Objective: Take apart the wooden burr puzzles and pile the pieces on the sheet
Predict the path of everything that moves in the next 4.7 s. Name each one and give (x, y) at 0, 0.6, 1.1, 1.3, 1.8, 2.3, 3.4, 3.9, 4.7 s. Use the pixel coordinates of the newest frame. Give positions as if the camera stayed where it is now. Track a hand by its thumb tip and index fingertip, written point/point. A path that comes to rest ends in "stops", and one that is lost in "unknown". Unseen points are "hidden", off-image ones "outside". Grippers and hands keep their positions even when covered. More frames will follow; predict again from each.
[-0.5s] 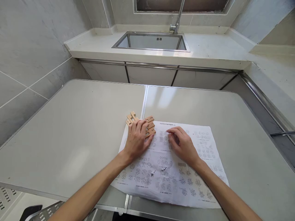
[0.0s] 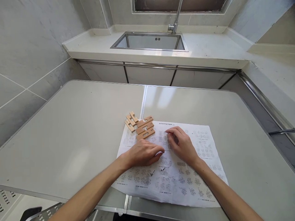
left hand: (160, 153)/(162, 153) (160, 152)/(161, 153) (160, 152)/(160, 154) (160, 152)/(161, 153) (160, 152)/(160, 153) (160, 151)/(160, 153) (160, 151)/(160, 153) (160, 151)/(160, 153) (139, 121)/(136, 115)

